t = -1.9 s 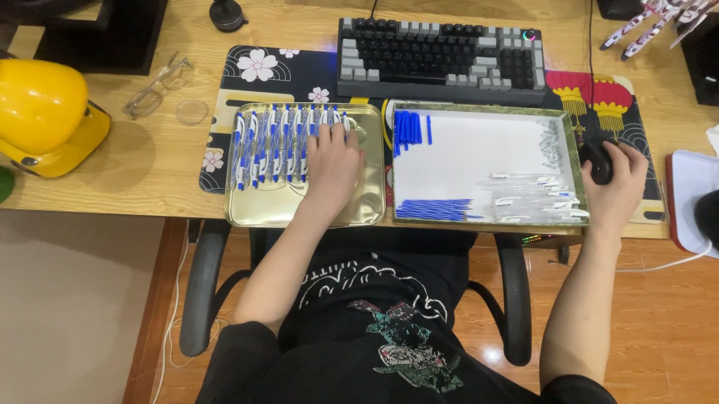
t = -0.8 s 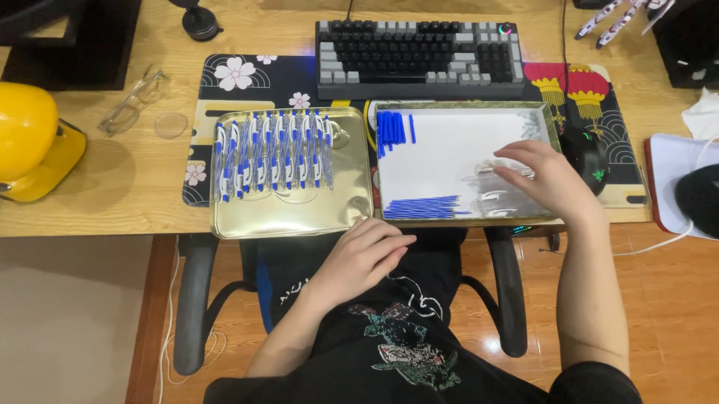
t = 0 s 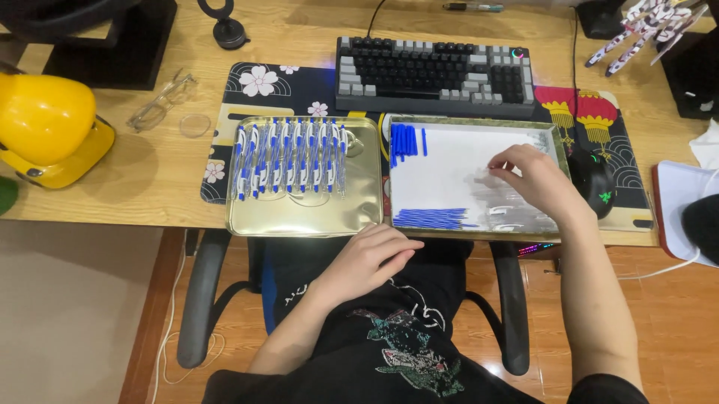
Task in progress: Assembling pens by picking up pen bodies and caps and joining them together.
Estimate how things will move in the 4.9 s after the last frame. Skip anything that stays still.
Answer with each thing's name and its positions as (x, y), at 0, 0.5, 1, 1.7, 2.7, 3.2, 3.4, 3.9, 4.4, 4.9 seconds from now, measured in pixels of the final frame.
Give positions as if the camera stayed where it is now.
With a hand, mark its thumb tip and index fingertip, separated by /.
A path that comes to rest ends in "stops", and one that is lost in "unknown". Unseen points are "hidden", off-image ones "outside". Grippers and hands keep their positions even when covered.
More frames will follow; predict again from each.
clear pen barrel with white clip: (508, 172) (420, 249) (421, 250) (416, 250) (415, 251) (419, 254) (418, 256) (420, 257) (410, 243) (403, 238)
small metal spring: hidden hidden hidden hidden (467, 184) (467, 184) (451, 189) (512, 146) hidden hidden
left hand: (409, 252)/(419, 247) (415, 260)/(427, 237) (415, 260)/(424, 245) (413, 258)/(422, 243) (412, 260)/(421, 244) (414, 258)/(423, 246) (414, 260)/(423, 246) (412, 264)/(423, 250) (408, 251)/(413, 236) (402, 244)/(405, 232)
right hand: (493, 174)/(491, 166) (437, 248)/(424, 238) (504, 169)/(509, 160) (510, 169)/(519, 161) (522, 160)/(517, 157) (483, 169)/(484, 164) (452, 194)/(457, 191) (518, 149)/(518, 148) (442, 226)/(434, 219) (427, 231)/(421, 225)

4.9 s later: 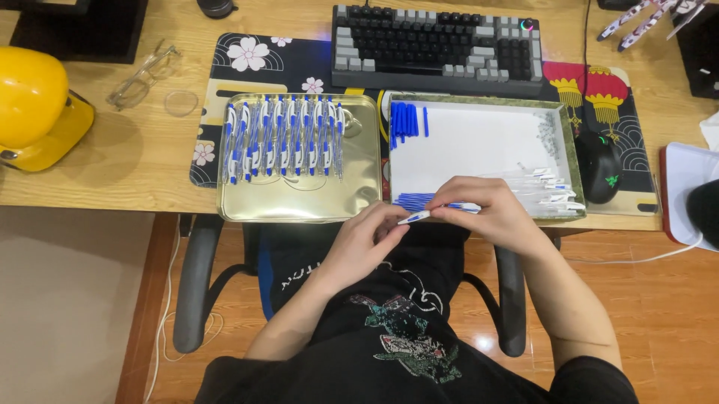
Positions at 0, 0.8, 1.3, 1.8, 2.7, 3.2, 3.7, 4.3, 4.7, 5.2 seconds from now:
clear pen barrel with white clip: (404, 221) (402, 214) (398, 212) (379, 210) (364, 209) (385, 210) (379, 211) (376, 207) (376, 205) (383, 210)
thin blue ink refill: hidden (442, 197) (436, 177) (441, 191) (427, 202) (454, 167) (451, 174) (378, 205) (376, 205) (383, 210)
blue pen cap: (426, 121) (426, 121) (426, 121) (426, 121) (426, 121) (426, 121) (426, 121) (426, 121) (434, 118) (460, 126)
left hand: (404, 228)/(408, 215) (402, 224)/(404, 210) (399, 225)/(402, 210) (392, 215)/(393, 202) (381, 208)/(377, 204) (390, 216)/(399, 197) (387, 215)/(401, 194) (388, 209)/(395, 184) (386, 208)/(391, 186) (391, 214)/(400, 195)
right hand: (431, 215)/(425, 209) (440, 202)/(442, 196) (444, 186)/(439, 179) (440, 193)/(434, 190) (419, 209)/(413, 207) (441, 181)/(444, 167) (440, 183)/(440, 176) (442, 138)/(425, 113) (446, 139)/(432, 119) (469, 134)/(466, 130)

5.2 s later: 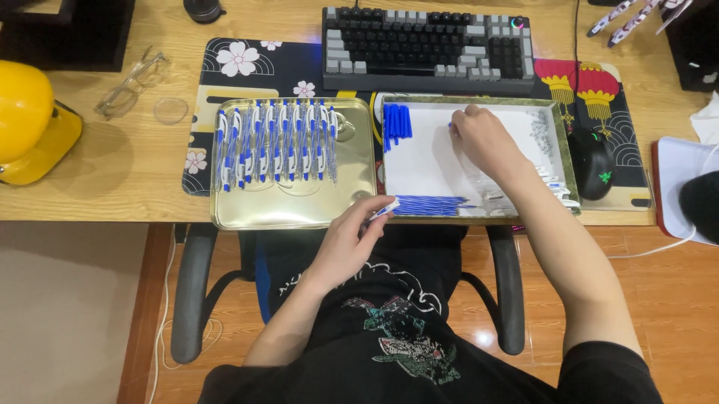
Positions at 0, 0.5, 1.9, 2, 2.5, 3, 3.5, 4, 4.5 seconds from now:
clear pen barrel with white clip: (376, 214) (369, 218) (379, 237) (378, 236) (375, 238) (377, 239) (374, 240) (357, 218) (328, 230)
blue pen cap: (452, 127) (411, 194) (400, 226) (399, 225) (402, 228) (401, 229) (395, 229) (358, 206) (314, 207)
left hand: (384, 218)/(393, 199) (386, 217)/(393, 198) (398, 232)/(399, 223) (397, 229)/(397, 221) (393, 233)/(393, 223) (396, 234)/(396, 224) (395, 234)/(396, 220) (358, 210)/(363, 210) (316, 196)/(318, 230)
right hand: (461, 134)/(457, 130) (419, 192)/(409, 179) (405, 226)/(402, 217) (404, 226)/(401, 216) (415, 224)/(410, 222) (405, 231)/(409, 222) (405, 230)/(397, 229) (505, 156)/(498, 157) (636, 128)/(626, 127)

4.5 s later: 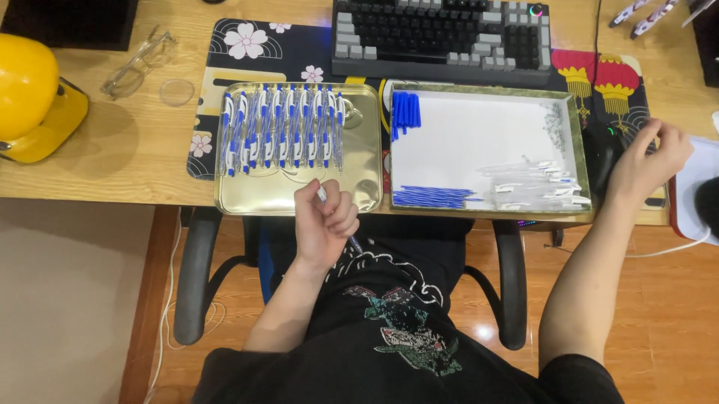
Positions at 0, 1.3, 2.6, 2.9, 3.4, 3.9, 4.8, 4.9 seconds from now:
clear pen barrel with white clip: (336, 217) (360, 189) (351, 124) (346, 122) (343, 129) stops
clear pen barrel with white clip: hidden (517, 168) (517, 168) (517, 168) (517, 168) (474, 175) (377, 154) (372, 143)
left hand: (324, 182)/(325, 217) (350, 190)/(348, 180) (370, 165)/(350, 142) (368, 160)/(347, 142) (367, 156)/(347, 138) (407, 206)/(409, 175) (359, 185)/(363, 166) (358, 185)/(361, 161)
right hand: (658, 123)/(647, 122) (663, 128)/(649, 125) (628, 124)/(612, 121) (522, 157)/(522, 145) (518, 166)/(513, 167) (479, 182)/(471, 170) (524, 157)/(529, 156) (527, 155)/(528, 158)

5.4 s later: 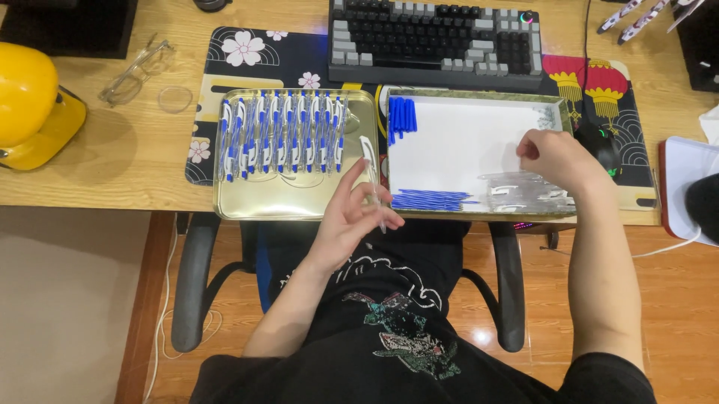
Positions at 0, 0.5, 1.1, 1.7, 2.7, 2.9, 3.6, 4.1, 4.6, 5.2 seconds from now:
clear pen barrel with white clip: (374, 183) (412, 222) (416, 224) (416, 224) (405, 213) (404, 212) (387, 216) (375, 215) (371, 215) (370, 217)
thin blue ink refill: hidden hidden hidden hidden (440, 180) (442, 185) (440, 192) (439, 193) (430, 194) (372, 216)
left hand: (383, 211)/(369, 159) (402, 230)/(416, 219) (406, 234)/(416, 220) (406, 233)/(417, 218) (408, 236)/(409, 208) (407, 230)/(409, 205) (394, 216)/(410, 199) (392, 214)/(396, 209) stops
right hand: (531, 160)/(521, 163) (498, 163)/(486, 162) (447, 216)/(440, 210) (444, 227)/(436, 213) (432, 186)/(429, 179) (433, 189)/(428, 180) (447, 189)/(439, 181) (471, 177)/(475, 174) (459, 183)/(459, 178) (438, 149)/(423, 118)

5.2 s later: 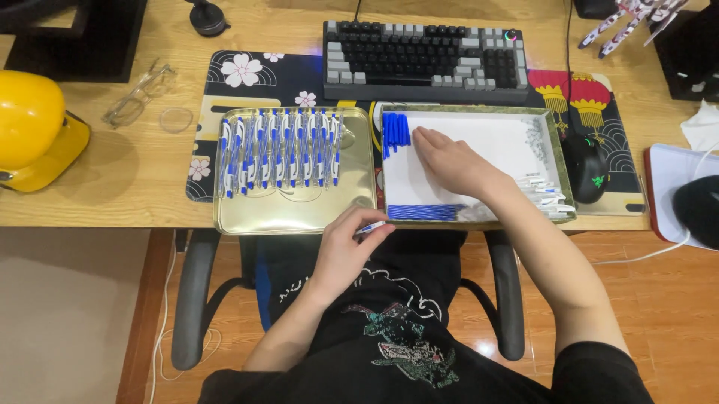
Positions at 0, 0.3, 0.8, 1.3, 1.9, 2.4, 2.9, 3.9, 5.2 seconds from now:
clear pen barrel with white clip: (366, 229) (370, 233) (379, 239) (379, 241) (374, 237) (376, 241) (376, 241) (386, 242) (343, 229)
thin blue ink refill: (368, 228) (372, 232) (381, 239) (380, 241) (376, 237) hidden hidden hidden hidden
blue pen cap: (407, 130) (407, 130) (412, 133) (430, 156) (446, 196) (409, 233) (405, 234) hidden hidden
left hand: (392, 227)/(387, 218) (395, 232)/(391, 222) (404, 240)/(401, 234) (402, 244)/(399, 238) (397, 237)/(398, 227) (396, 239)/(396, 229) (395, 239)/(395, 229) (410, 246)/(410, 234) (346, 212)/(353, 236)
right hand: (431, 161)/(416, 133) (423, 162)/(412, 135) (435, 161)/(416, 137) (449, 160)/(440, 154) (443, 202)/(440, 187) (414, 237)/(405, 227) (410, 236)/(403, 231) (406, 242)/(408, 247) (449, 222)/(427, 207)

